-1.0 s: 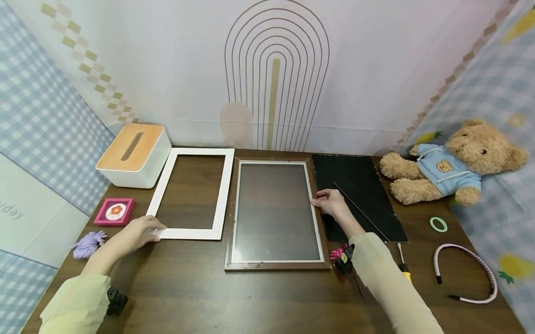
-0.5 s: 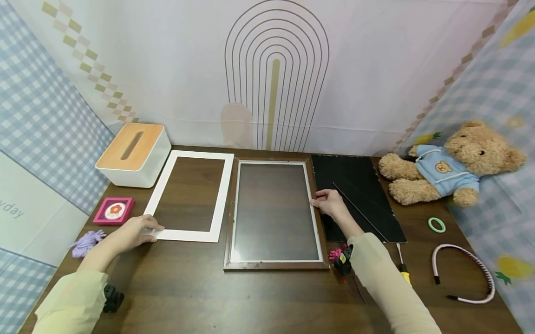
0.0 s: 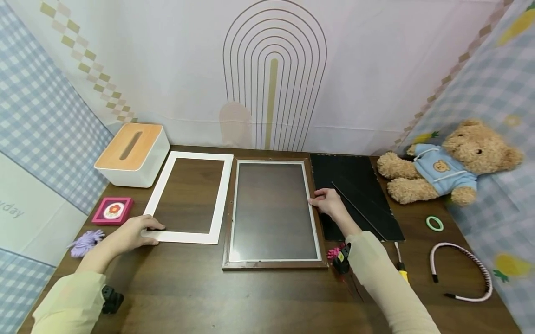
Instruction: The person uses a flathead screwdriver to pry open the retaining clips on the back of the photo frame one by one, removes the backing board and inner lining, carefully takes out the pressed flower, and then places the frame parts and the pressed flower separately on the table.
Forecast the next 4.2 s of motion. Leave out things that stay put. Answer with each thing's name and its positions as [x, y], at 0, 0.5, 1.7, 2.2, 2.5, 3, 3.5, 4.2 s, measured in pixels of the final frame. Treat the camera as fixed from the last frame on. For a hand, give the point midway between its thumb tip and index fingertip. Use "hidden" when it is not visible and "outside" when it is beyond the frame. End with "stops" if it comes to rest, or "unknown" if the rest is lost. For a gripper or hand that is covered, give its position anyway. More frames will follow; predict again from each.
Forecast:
clear plastic pane: [273, 210] [273, 210] [272, 204] [272, 204] [272, 205] [269, 206] [273, 204] [287, 192]
left hand: [166, 232] [226, 212] [235, 197] [232, 198] [232, 202] [229, 204] [230, 203] [233, 207]
right hand: [313, 197] [313, 197] [252, 226] [246, 243] [277, 244] [320, 251] [315, 225] [329, 199]

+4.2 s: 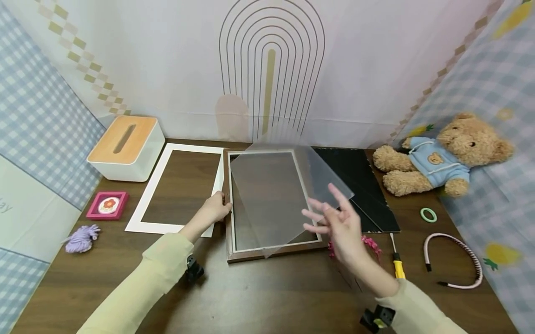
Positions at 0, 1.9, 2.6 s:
brown wooden photo frame: [270, 201] [267, 252] [267, 255]
clear plastic pane: [285, 186] [268, 169] hidden
left hand: [230, 202] [218, 247] unknown
right hand: [328, 193] [310, 160] unknown

